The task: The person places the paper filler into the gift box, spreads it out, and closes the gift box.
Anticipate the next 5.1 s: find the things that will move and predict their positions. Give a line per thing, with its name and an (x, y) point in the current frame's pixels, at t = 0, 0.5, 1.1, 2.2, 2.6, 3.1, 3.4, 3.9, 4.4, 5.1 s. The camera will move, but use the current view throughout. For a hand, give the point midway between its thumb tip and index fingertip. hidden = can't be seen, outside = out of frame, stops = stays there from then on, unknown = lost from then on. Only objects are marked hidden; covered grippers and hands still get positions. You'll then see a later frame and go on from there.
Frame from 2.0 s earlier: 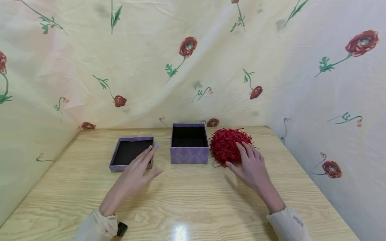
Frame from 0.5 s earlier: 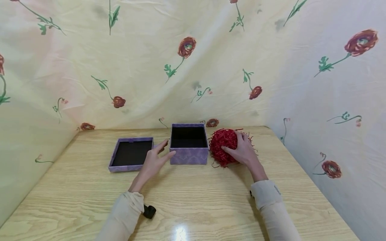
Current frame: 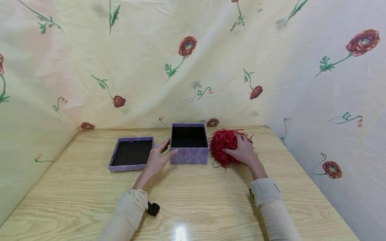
red shredded paper filler: (229, 147) (229, 146) (229, 147) (228, 137) (223, 129) (207, 126) (199, 127) (193, 129) (189, 131) (188, 135)
right hand: (236, 141) (237, 142) (238, 142) (242, 132) (238, 125) (222, 121) (214, 122) (205, 123) (200, 125) (197, 126)

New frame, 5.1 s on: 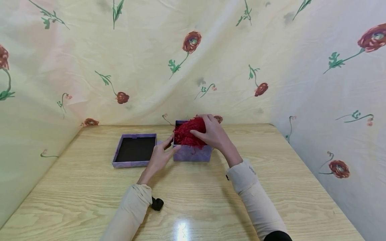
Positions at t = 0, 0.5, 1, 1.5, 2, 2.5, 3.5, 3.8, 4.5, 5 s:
right hand: (201, 124) (198, 129) (194, 130) (192, 132) (191, 132) (194, 128) (195, 131) (194, 130) (196, 134) (196, 135)

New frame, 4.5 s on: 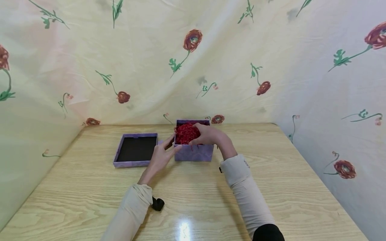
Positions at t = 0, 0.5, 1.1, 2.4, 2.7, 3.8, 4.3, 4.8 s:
right hand: (197, 134) (197, 135) (195, 134) (189, 137) (192, 131) (186, 138) (190, 133) (191, 134)

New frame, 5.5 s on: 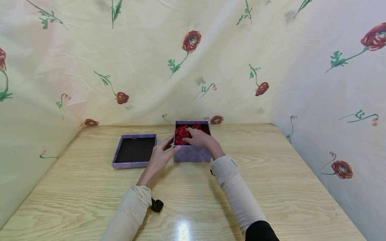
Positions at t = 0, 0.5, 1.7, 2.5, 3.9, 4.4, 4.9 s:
left hand: (183, 140) (183, 140) (183, 140) (177, 140) (124, 149) (127, 154) (126, 155)
right hand: (191, 134) (191, 132) (184, 138) (181, 139) (160, 152) (157, 153) (155, 158)

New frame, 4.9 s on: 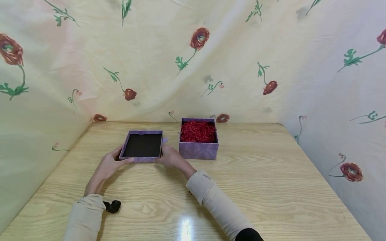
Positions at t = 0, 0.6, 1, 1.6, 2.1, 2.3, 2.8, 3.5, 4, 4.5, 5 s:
purple gift box lid: (142, 146) (143, 146) (142, 141) (143, 136) (145, 131) (148, 128) (159, 124) (175, 121) (186, 120) (192, 120) (196, 120)
left hand: (133, 151) (133, 149) (133, 146) (133, 141) (136, 136) (139, 134) (150, 130) (167, 127) (177, 124) (184, 124) (188, 124)
right hand: (161, 154) (160, 152) (162, 146) (163, 139) (166, 134) (169, 131) (179, 128) (196, 125) (207, 125) (215, 125) (217, 125)

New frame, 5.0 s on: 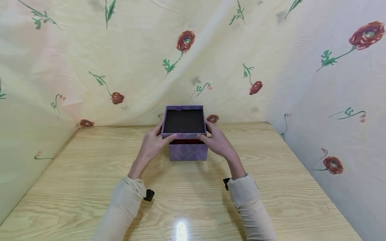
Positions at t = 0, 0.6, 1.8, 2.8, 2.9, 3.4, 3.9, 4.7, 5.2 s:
purple gift box lid: (184, 122) (185, 121) (188, 116) (187, 116) (186, 116) (188, 114) (186, 113) (189, 115) (189, 115)
left hand: (177, 126) (177, 126) (178, 125) (174, 119) (174, 119) (176, 119) (174, 118) (172, 120) (172, 116)
right hand: (205, 126) (207, 125) (207, 118) (205, 119) (206, 119) (209, 115) (211, 114) (216, 114) (214, 117)

